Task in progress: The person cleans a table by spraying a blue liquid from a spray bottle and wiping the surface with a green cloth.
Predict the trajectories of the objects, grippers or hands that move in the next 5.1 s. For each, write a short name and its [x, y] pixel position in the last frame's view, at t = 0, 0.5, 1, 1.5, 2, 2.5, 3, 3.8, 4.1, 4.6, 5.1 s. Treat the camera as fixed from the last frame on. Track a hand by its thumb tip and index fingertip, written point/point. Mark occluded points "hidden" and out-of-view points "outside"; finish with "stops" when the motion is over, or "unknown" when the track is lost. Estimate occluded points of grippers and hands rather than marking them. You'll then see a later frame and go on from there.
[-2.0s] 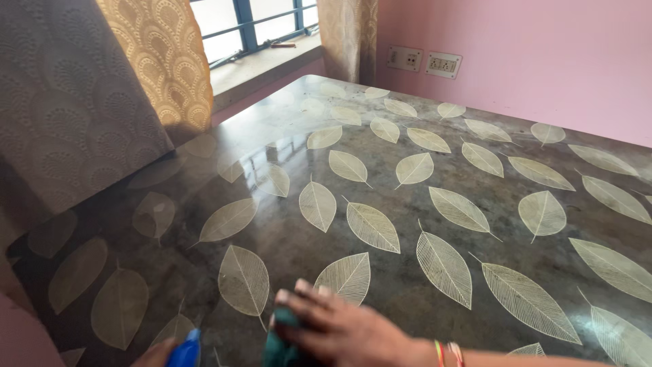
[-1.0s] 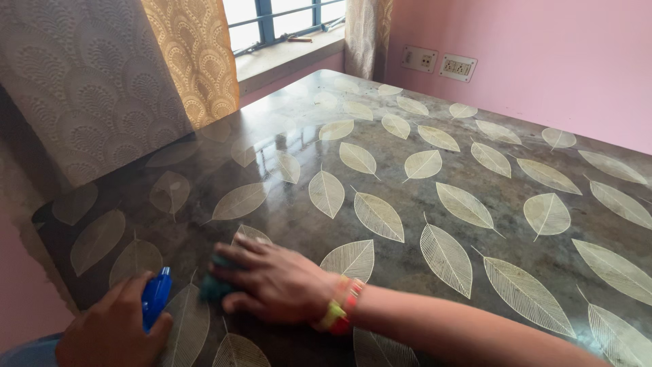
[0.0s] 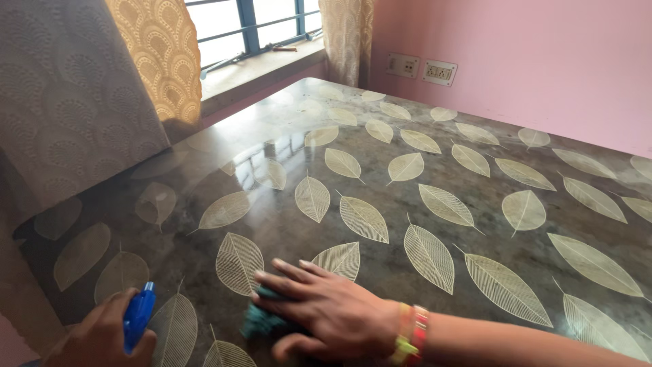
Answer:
blue spray bottle: [138, 317] [178, 330] [158, 351] outside outside outside outside outside outside outside outside
green cloth: [265, 318] [250, 281] [304, 349] outside [265, 362] outside outside outside [192, 316] [136, 303] outside
left hand: [144, 326]/[125, 290] [179, 349]/[177, 293] outside/[156, 313] outside/[145, 359] outside outside outside outside outside outside outside
right hand: [282, 356]/[259, 298] [256, 310]/[244, 262] outside/[299, 322] outside/[276, 355] outside/[261, 341] outside outside outside/[211, 355] [201, 358]/[180, 318] [140, 321]/[127, 293] outside/[198, 351]

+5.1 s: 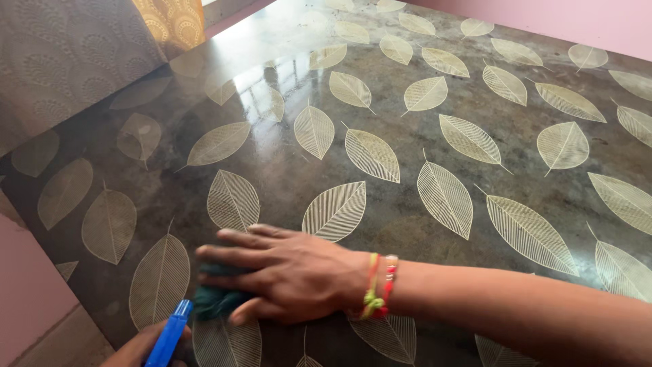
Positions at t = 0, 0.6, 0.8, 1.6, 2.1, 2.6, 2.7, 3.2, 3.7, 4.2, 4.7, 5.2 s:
blue spray bottle: [168, 338] [157, 330] [142, 344] outside outside outside outside outside outside outside outside outside
green cloth: [218, 292] [342, 288] [378, 314] [492, 330] outside outside outside outside outside outside outside outside
left hand: [169, 358]/[181, 317] [151, 348]/[171, 323] [141, 355]/[159, 336] outside/[253, 341] outside/[366, 343] outside/[392, 356] outside/[401, 358] outside/[342, 345] outside/[310, 343] outside/[303, 329] outside outside
right hand: [240, 321]/[209, 275] [363, 344]/[336, 267] outside/[377, 294] outside/[491, 304] outside outside outside outside outside outside outside outside

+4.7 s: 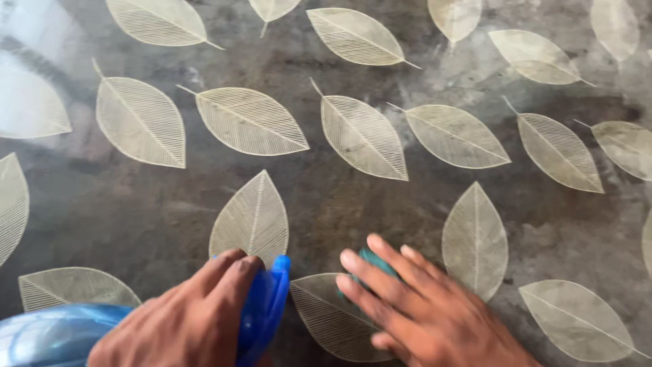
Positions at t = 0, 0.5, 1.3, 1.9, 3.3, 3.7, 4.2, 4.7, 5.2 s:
blue spray bottle: [261, 314] [294, 312] [238, 150] [227, 139] [167, 129] [172, 134] [175, 139] [176, 137] [169, 139]
green cloth: [373, 269] [365, 240] [354, 194] [311, 127] [246, 23] [166, 34] [159, 19] [211, 43] [340, 58]
left hand: [245, 313]/[248, 255] [269, 300]/[289, 258] [264, 160]/[258, 139] [253, 156]/[243, 124] [190, 157]/[164, 130] [190, 159]/[164, 126] [191, 167]/[165, 122] [192, 162]/[166, 122] [186, 166]/[169, 121]
right hand: [372, 336]/[350, 277] [403, 269]/[386, 218] [380, 210]/[347, 180] [328, 149]/[304, 115] [253, 44]/[232, 19] [171, 54]/[149, 30] [177, 39]/[141, 23] [234, 60]/[203, 38] [348, 79]/[325, 48]

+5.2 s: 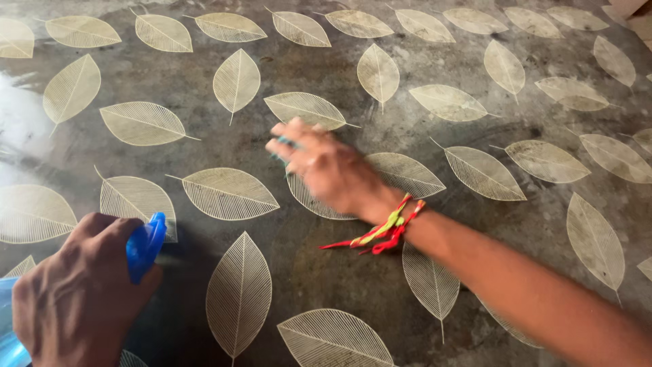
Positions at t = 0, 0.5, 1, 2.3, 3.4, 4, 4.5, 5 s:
blue spray bottle: [143, 249] [145, 249] [63, 294] [293, 259] [319, 283] [344, 284] [368, 304] [339, 293]
green cloth: [285, 149] [381, 132] [439, 139] [531, 187] [552, 259] [562, 281] outside [620, 279]
left hand: [160, 271]/[141, 232] [163, 270]/[141, 232] [221, 250]/[212, 216] [418, 306]/[406, 279] [457, 340]/[438, 313] [486, 364]/[477, 299] outside/[501, 346] [470, 366]/[477, 304]
right hand: [293, 167]/[270, 147] [383, 150]/[366, 127] [442, 155]/[425, 127] [534, 211]/[517, 175] [572, 281]/[535, 261] [586, 315]/[548, 267] outside [639, 310]/[612, 260]

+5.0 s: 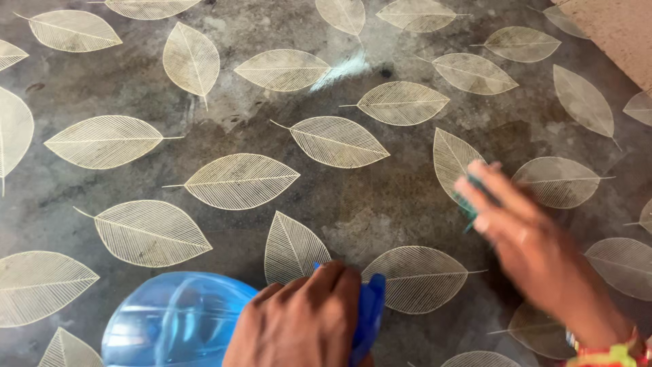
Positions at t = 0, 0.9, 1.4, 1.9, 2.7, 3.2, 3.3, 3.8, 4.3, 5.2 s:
blue spray bottle: [185, 324] [171, 362] [310, 363] outside outside outside outside outside outside outside
green cloth: [471, 198] [422, 223] [414, 188] [377, 225] [400, 268] [437, 288] [423, 299] [399, 339] outside [471, 283]
left hand: [349, 339]/[348, 272] [307, 343]/[303, 322] [290, 342]/[287, 340] [264, 359]/[260, 355] outside outside outside outside outside outside
right hand: [489, 223]/[461, 182] [423, 266]/[410, 224] [411, 223]/[389, 177] [392, 255]/[368, 214] [399, 308]/[378, 261] [427, 330]/[408, 287] [406, 342]/[396, 293] outside/[377, 327] outside [454, 328]/[440, 284]

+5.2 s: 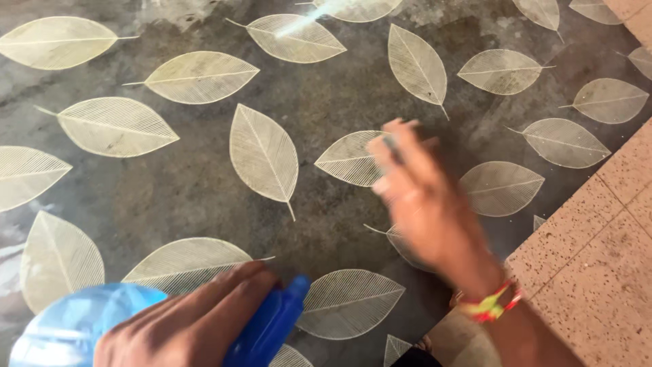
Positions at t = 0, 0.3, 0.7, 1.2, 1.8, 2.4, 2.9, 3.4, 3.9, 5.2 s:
blue spray bottle: [87, 321] [192, 295] [92, 306] [89, 286] [62, 184] outside outside outside outside outside
green cloth: [390, 150] [351, 228] [373, 135] [395, 44] outside [259, 77] [226, 100] [190, 126] [112, 1] [60, 38]
left hand: [245, 322]/[251, 275] [190, 287]/[192, 242] [100, 314]/[105, 276] [146, 254]/[147, 220] [46, 161]/[38, 123] [142, 38]/outside [95, 12]/outside outside outside outside
right hand: [376, 190]/[365, 153] [366, 256]/[337, 234] [367, 66]/[367, 28] [259, 321]/[223, 289] outside [258, 125]/[245, 64] outside [176, 189]/[151, 107] [88, 24]/outside [30, 71]/[31, 11]

